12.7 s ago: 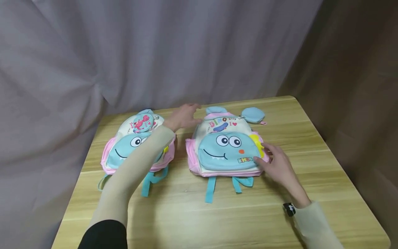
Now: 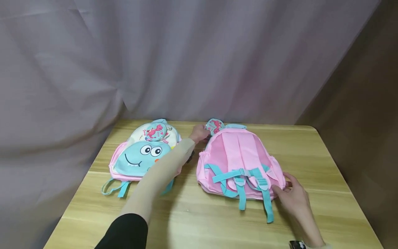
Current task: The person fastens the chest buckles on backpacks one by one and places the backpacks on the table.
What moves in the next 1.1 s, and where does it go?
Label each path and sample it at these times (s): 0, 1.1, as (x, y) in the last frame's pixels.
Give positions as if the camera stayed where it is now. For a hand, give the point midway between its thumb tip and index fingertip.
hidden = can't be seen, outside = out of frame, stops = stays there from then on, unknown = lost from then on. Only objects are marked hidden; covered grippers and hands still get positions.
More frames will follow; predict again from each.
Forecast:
left hand: (216, 133) (231, 139)
right hand: (284, 178) (270, 170)

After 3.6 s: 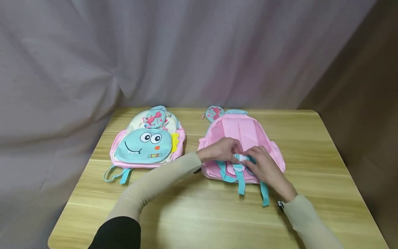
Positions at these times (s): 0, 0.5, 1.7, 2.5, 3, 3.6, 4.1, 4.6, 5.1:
left hand: (246, 158) (245, 159) (243, 160) (243, 161) (241, 162) (241, 161) (237, 163) (231, 162) (230, 161)

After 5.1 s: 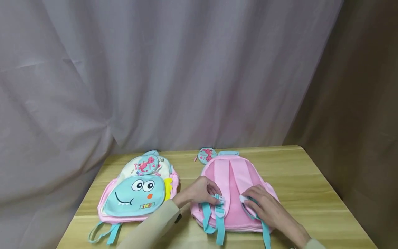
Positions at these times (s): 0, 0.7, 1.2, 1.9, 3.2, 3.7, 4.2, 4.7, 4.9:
left hand: (227, 200) (229, 196) (232, 195) (234, 193) (236, 193) (238, 195) stops
right hand: (249, 198) (247, 195) (247, 194) (242, 193) (238, 194) (239, 195) (238, 196) stops

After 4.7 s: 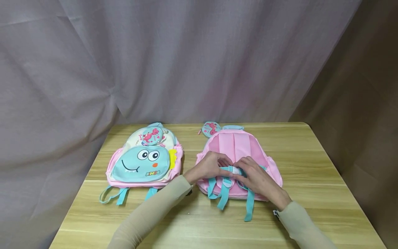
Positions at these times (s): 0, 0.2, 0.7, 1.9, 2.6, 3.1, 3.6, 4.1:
left hand: (239, 170) (238, 171) (231, 171) (209, 162) (190, 151) (177, 142) (165, 136) (157, 129)
right hand: (238, 171) (239, 172) (241, 172) (219, 172) (196, 180) (187, 179) (184, 176) (184, 173)

